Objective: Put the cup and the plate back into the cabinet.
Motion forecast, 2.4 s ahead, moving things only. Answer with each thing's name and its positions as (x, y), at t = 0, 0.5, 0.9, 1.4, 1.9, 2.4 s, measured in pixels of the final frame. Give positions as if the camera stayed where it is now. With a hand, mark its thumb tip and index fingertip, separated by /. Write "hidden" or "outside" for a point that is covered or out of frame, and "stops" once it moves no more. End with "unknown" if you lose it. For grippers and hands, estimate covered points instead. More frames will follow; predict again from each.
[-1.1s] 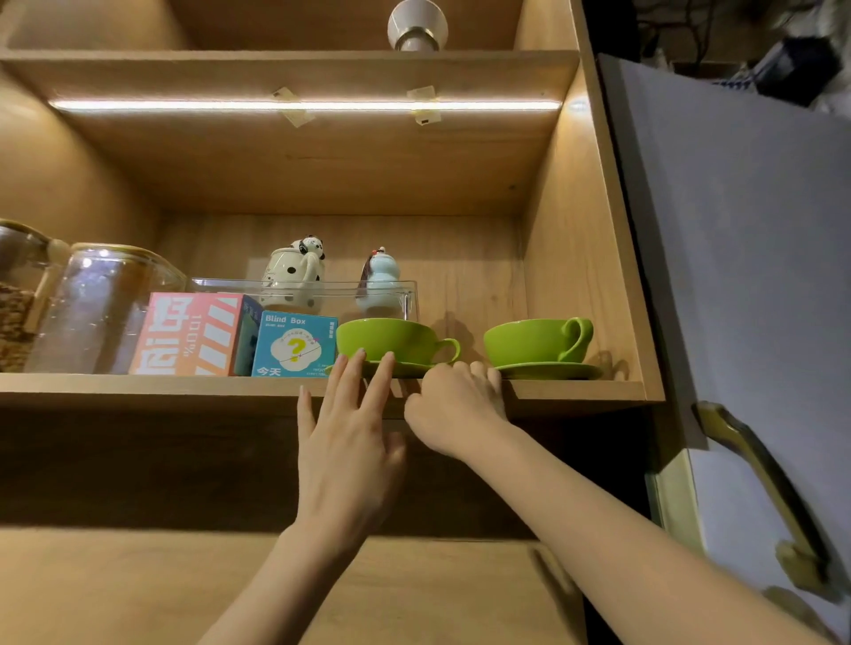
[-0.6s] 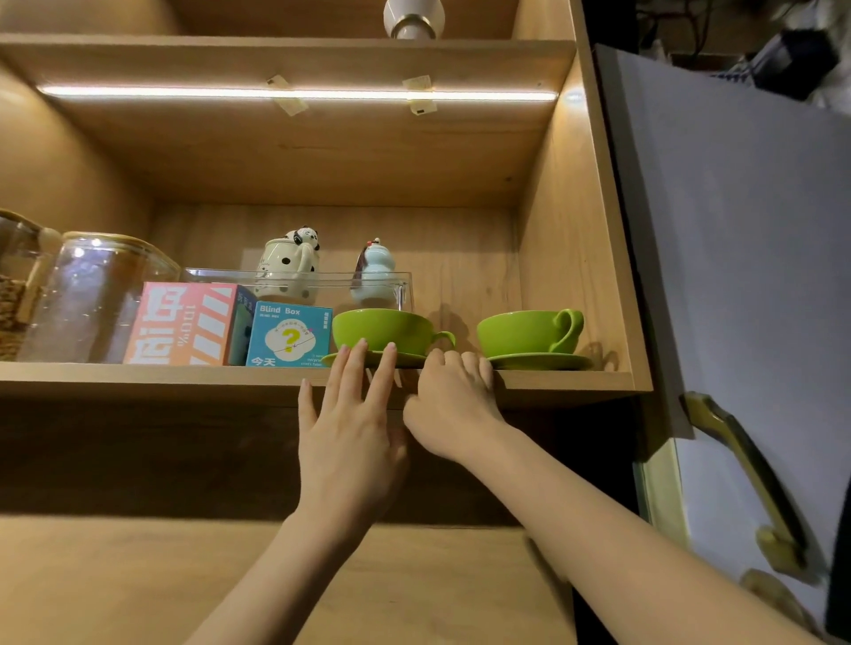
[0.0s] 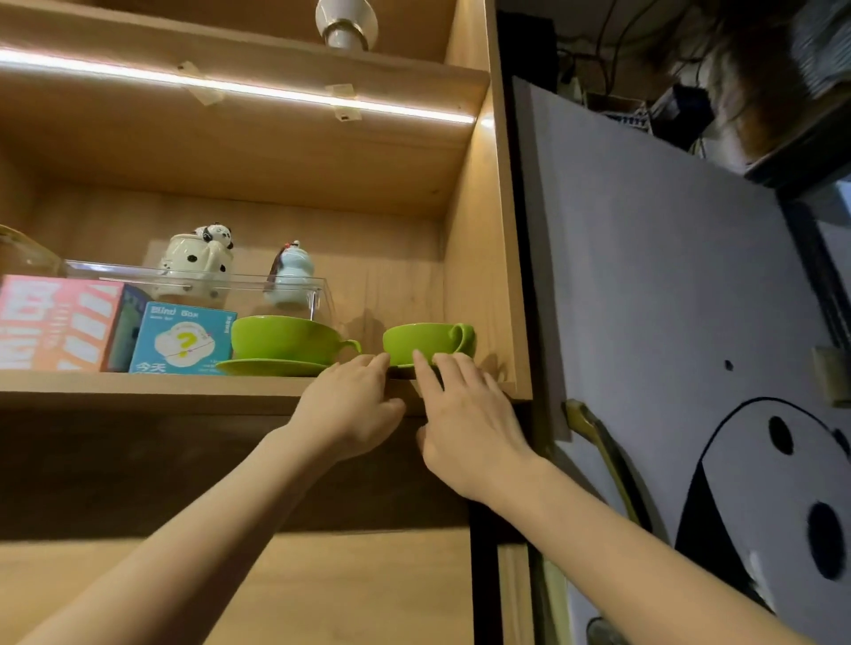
left hand: (401, 396)/(393, 356) (418, 392)/(408, 359) (438, 402)/(427, 362) (411, 423)/(395, 340) (409, 430)/(396, 338) (409, 440)/(398, 340)
right hand: (418, 411)/(409, 339) (457, 406)/(438, 340) (466, 413)/(458, 346) (463, 409)/(457, 346) (469, 407)/(459, 347) (464, 418)/(465, 348)

